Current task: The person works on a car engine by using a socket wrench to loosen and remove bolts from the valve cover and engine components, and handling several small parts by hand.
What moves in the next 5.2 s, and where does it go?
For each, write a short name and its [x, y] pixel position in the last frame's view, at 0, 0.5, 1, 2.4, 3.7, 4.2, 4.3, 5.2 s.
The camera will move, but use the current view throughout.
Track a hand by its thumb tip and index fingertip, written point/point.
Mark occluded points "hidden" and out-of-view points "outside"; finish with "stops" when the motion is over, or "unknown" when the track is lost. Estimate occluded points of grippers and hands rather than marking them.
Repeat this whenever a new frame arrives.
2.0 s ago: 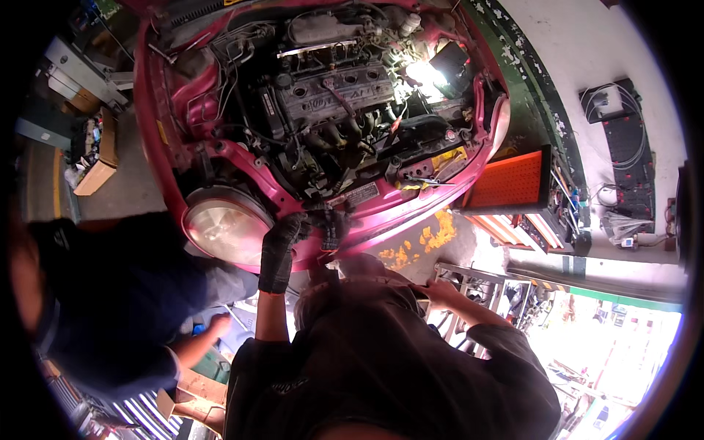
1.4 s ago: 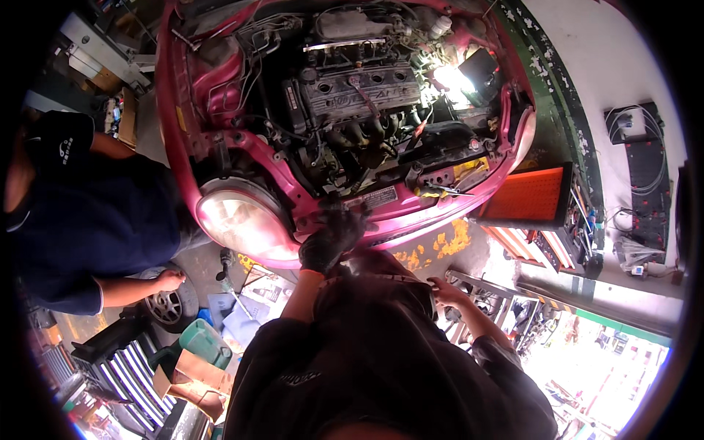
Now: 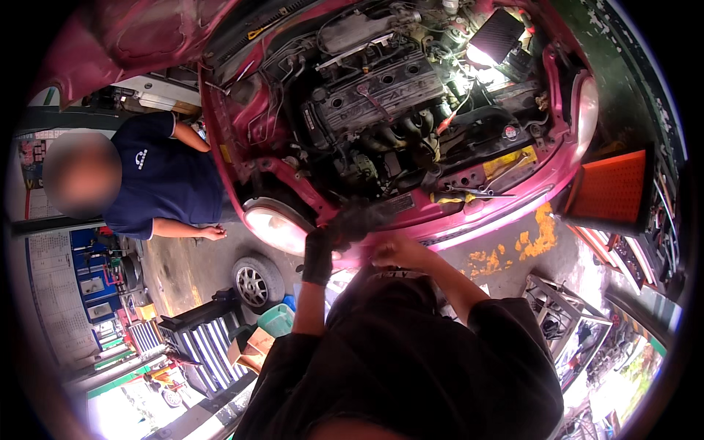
left hand: [335, 226]/[342, 230] [307, 227]/[327, 229] [329, 215]/[338, 221] [354, 195]/[350, 183] [341, 206]/[332, 200] [366, 216]/[361, 205] [369, 209]/[363, 200] [339, 212]/[339, 209]
right hand: [376, 265]/[376, 260] [410, 278]/[411, 275] [426, 246]/[426, 243] [362, 181]/[361, 174] [353, 138]/[313, 140] [364, 147]/[352, 141] [382, 138]/[362, 131] [355, 171]/[354, 167]

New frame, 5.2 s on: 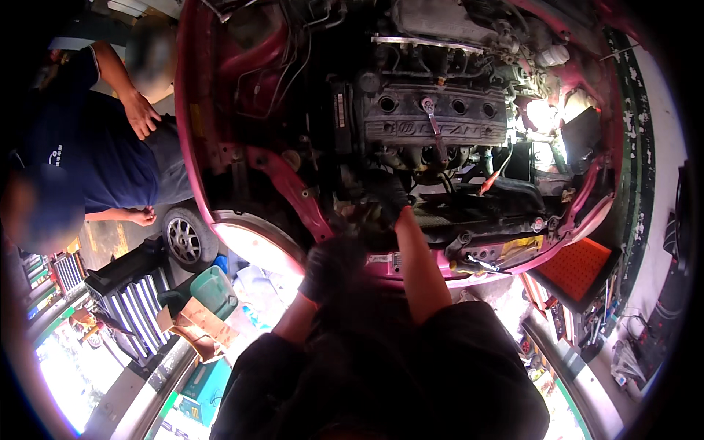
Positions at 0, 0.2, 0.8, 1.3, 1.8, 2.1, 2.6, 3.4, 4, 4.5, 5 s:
left hand: [352, 250]/[351, 244] [338, 212]/[343, 208] [333, 245]/[340, 244] [341, 228]/[347, 230] [342, 185]/[347, 177] [364, 159]/[373, 145] [357, 159]/[353, 157] [371, 52]/[370, 47] [358, 73]/[363, 68] [352, 74]/[352, 68] [337, 71]/[339, 64]
right hand: [365, 179]/[363, 171] [373, 177]/[372, 170] [388, 162]/[375, 151] [374, 175]/[371, 166] [368, 184]/[362, 181] [355, 174]/[354, 165] [359, 178]/[359, 169] [381, 218]/[379, 209] [378, 211]/[380, 209] [378, 216]/[380, 213] [372, 209]/[371, 207]

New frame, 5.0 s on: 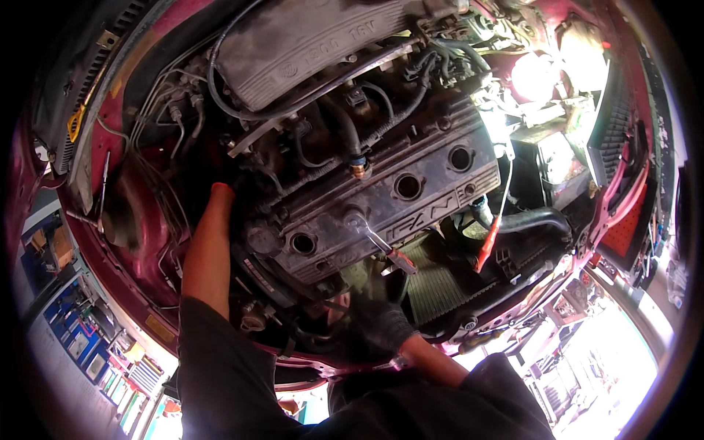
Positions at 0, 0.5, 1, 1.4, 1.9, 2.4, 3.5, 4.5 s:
left hand: [248, 160]/[246, 147] [251, 169]/[249, 155] [245, 156]/[242, 143] [249, 133]/[244, 123] [262, 134]/[258, 123] [266, 136]/[263, 125] [259, 145]/[255, 135] [240, 386]/[236, 378]
right hand: [357, 317]/[356, 311] [369, 323]/[373, 318] [368, 311]/[366, 300] [369, 308]/[369, 300] [368, 310]/[368, 305] [364, 309]/[360, 299] [361, 297]/[363, 288] [371, 260]/[375, 252]

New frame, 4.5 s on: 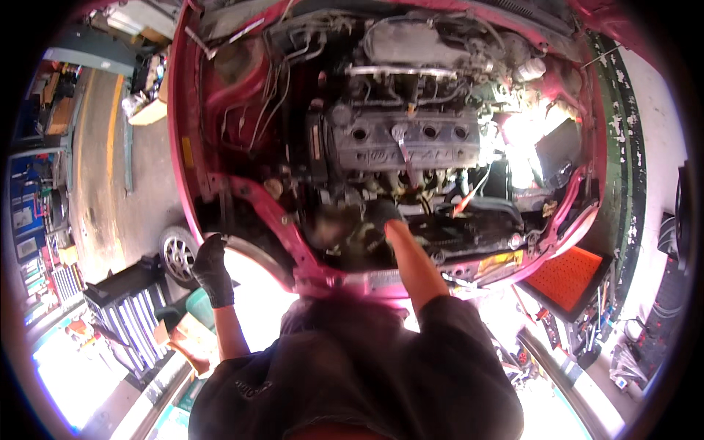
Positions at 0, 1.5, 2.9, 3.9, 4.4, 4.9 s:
left hand: [219, 242]/[220, 235] [340, 218]/[339, 221] [336, 218]/[332, 216] [342, 209]/[338, 201] [342, 209]/[343, 204] [339, 200]/[341, 196]
right hand: [366, 210]/[370, 209] [340, 224]/[341, 218] [337, 226]/[340, 222] [348, 224]/[353, 222] [362, 212]/[364, 208] [346, 228]/[345, 218]

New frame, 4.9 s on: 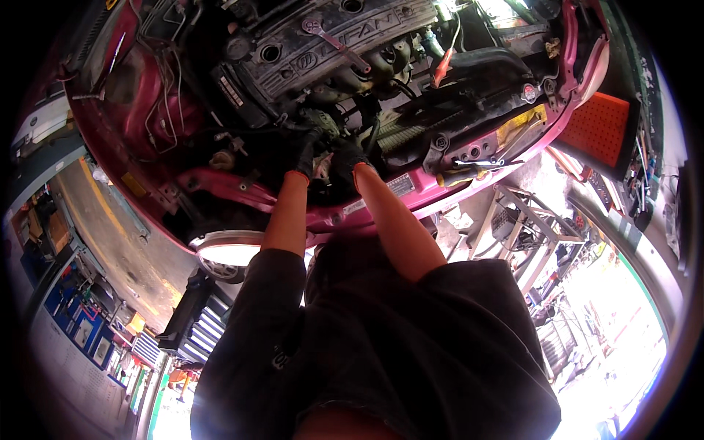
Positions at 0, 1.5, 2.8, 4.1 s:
left hand: [313, 129]/[313, 124] [325, 123]/[325, 121] [339, 129]/[331, 122] [320, 126]/[317, 125]
right hand: [334, 154]/[330, 144] [312, 142]/[314, 130] [313, 167]/[324, 153] [323, 151]/[332, 150]

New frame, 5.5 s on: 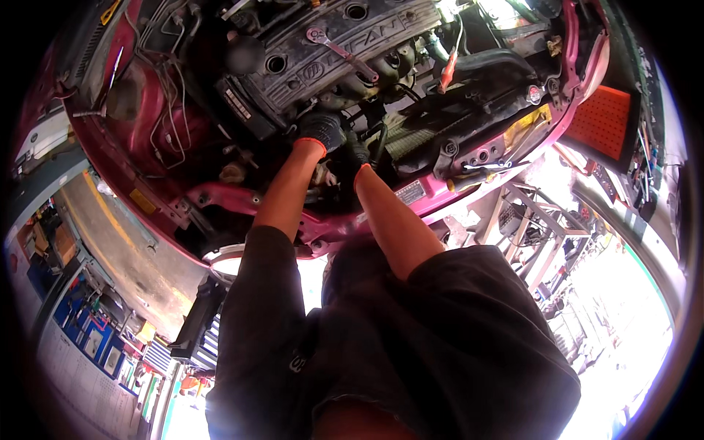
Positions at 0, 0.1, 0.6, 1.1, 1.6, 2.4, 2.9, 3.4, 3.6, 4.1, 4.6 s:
small chrome socket wrench: [487, 166] [487, 166] [487, 166] [487, 166] [470, 167] [463, 174] [401, 164] [364, 147] [357, 150] [357, 144] [356, 137]
left hand: [333, 129]/[328, 131] [330, 130]/[325, 131] [326, 132]/[324, 127] [414, 177]/[409, 162] [446, 190]/[443, 174] [448, 192]/[444, 179] [391, 147]/[404, 151] [349, 143]/[355, 139] [347, 145]/[351, 139] [345, 144]/[348, 134] [346, 134]/[356, 130]
right hand: [328, 148]/[333, 141] [326, 145]/[328, 141] [344, 163]/[340, 160] [507, 157]/[504, 146] [475, 166]/[466, 154] [468, 172]/[463, 156] [442, 146]/[431, 134] [369, 152]/[364, 140] [366, 143]/[361, 135] [352, 148]/[346, 138] [375, 131]/[377, 128]

